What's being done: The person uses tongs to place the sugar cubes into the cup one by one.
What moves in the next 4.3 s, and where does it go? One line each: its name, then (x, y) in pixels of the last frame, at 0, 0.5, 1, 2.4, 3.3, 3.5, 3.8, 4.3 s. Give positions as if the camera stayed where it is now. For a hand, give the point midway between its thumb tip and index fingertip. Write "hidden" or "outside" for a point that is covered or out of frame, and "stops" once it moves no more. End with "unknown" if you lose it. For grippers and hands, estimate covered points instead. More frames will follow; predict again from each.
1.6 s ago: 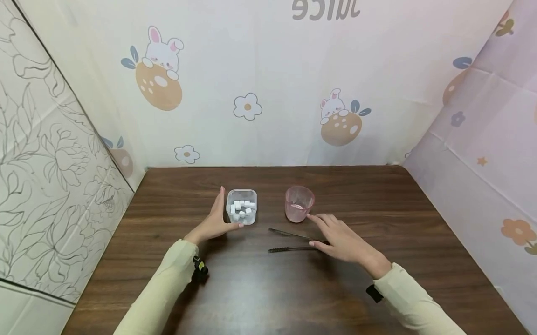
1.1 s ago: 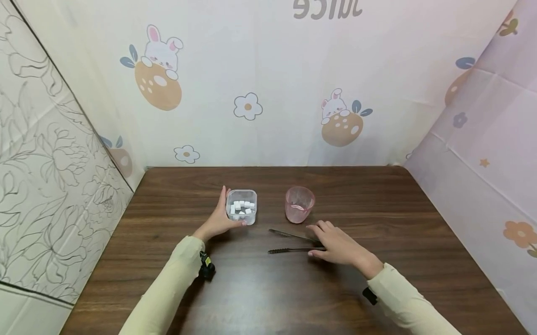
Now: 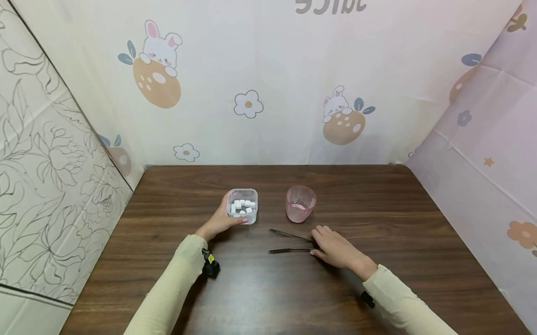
dark metal tongs: (302, 244) (301, 242) (294, 236) (259, 198) (251, 199) (251, 199) (249, 200) (248, 202)
right hand: (320, 249) (320, 246) (314, 239) (282, 196) (276, 199) (275, 197) (272, 196) (270, 196)

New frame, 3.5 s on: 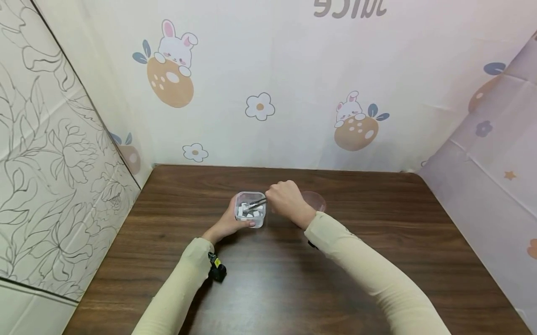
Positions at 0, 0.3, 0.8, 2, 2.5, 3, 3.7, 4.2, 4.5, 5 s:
dark metal tongs: (260, 203) (258, 204) (257, 206) (273, 203) (283, 205) (305, 202) (329, 202) (323, 206) (320, 206) (318, 206)
white sugar cube: hidden hidden (246, 212) (254, 206) (261, 205) (283, 201) (306, 201) (304, 205) stops
right hand: (285, 202) (282, 201) (280, 200) (296, 205) (308, 206) (332, 204) (354, 205) (351, 210) (347, 209) (343, 210)

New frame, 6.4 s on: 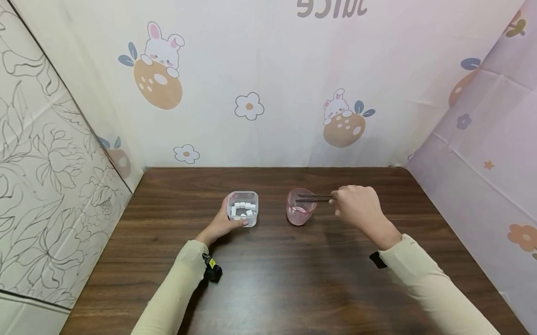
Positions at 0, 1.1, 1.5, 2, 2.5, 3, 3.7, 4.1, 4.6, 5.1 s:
dark metal tongs: (317, 198) (280, 198) (263, 201) (256, 205) (252, 208) (251, 209) (249, 211) (249, 211) (252, 211) (251, 208)
right hand: (345, 204) (304, 199) (290, 205) (281, 207) (276, 210) (274, 206) (269, 205) (269, 205) (273, 205) (279, 204)

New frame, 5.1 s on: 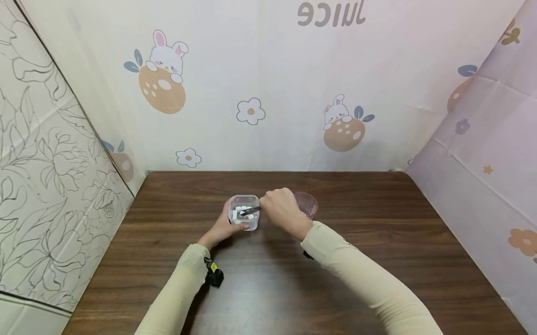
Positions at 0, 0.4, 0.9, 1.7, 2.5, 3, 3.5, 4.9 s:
dark metal tongs: (253, 210) (261, 205) (271, 200) (301, 200) (317, 203) (312, 207) (309, 209) (302, 194)
white sugar cube: (242, 213) (243, 207) (251, 199) (279, 197) (298, 203) (299, 208) stops
right hand: (280, 207) (288, 211) (295, 202) (326, 205) (344, 210) (341, 207) (335, 205) (333, 200)

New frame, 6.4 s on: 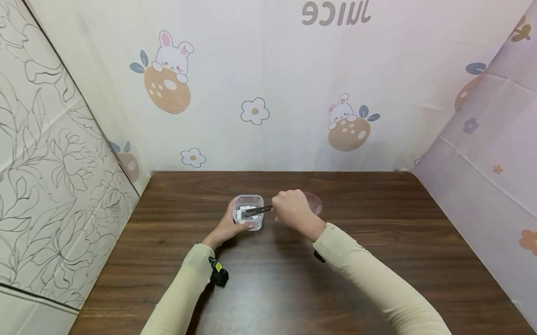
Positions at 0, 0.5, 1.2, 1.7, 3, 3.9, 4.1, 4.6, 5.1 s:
dark metal tongs: (261, 210) (257, 212) (252, 215) (254, 213) (279, 198) (304, 195) (310, 195) (322, 199) (327, 205)
white sugar cube: hidden hidden hidden (245, 214) (260, 199) (282, 194) (288, 194) (299, 196) (305, 203)
right hand: (286, 212) (279, 214) (273, 214) (277, 215) (307, 203) (331, 202) (339, 203) (347, 206) (352, 212)

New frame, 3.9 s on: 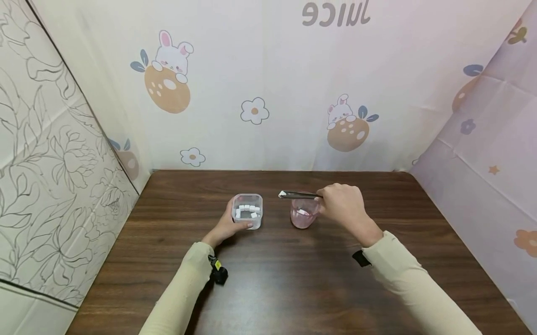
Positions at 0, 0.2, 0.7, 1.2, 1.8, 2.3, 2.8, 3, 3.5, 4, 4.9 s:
dark metal tongs: (304, 195) (310, 195) (322, 199) (326, 205) (320, 205) (314, 206) (312, 208) (313, 208) (314, 206) (316, 199) (303, 197)
white sugar cube: (282, 194) (288, 193) (299, 196) (304, 203) (303, 206) (300, 209) (300, 211) (300, 211) (300, 218) stops
right hand: (331, 202) (338, 202) (346, 205) (351, 211) (348, 209) (337, 207) (333, 206) (334, 207) (335, 208) (345, 200) (330, 200)

